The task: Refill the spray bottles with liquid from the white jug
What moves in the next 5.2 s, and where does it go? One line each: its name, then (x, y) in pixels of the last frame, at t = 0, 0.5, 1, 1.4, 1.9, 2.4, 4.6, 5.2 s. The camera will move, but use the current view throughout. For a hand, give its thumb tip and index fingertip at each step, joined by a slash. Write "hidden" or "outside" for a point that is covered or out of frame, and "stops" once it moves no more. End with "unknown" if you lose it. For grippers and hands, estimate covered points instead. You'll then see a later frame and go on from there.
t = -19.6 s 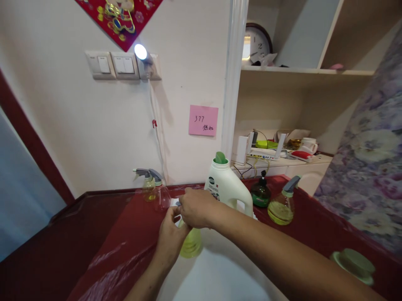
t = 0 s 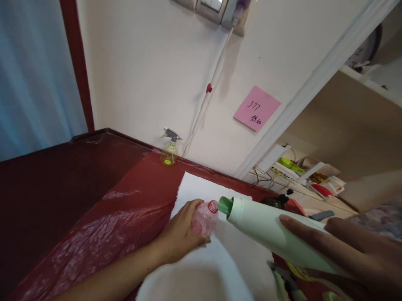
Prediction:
white detergent jug: hidden hidden (293, 261) (283, 226) (248, 190) stops
grey spray head with green trigger: (284, 280) (284, 280) (284, 280) (284, 280) (284, 280) hidden (224, 200) (225, 208)
left hand: (206, 239)/(203, 203) (205, 238)/(204, 203) (205, 234)/(201, 200) (207, 226)/(197, 196) unknown

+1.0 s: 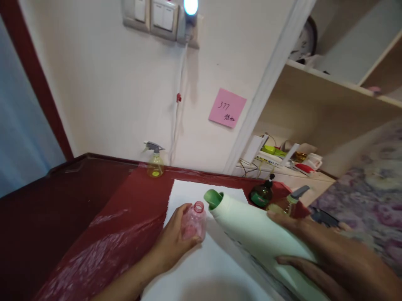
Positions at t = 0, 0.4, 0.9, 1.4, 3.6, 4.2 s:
white detergent jug: (264, 241) (258, 212) (233, 185) stops
grey spray head with green trigger: (281, 259) (281, 259) (281, 259) hidden (210, 200) (214, 208)
left hand: (197, 237)/(190, 205) (198, 229)/(187, 202) unknown
right hand: (287, 257)/(273, 218) (269, 203)/(271, 181) (244, 184)/(253, 175) (276, 224)/(271, 221) (202, 203)/(208, 199) (201, 216)/(198, 203)

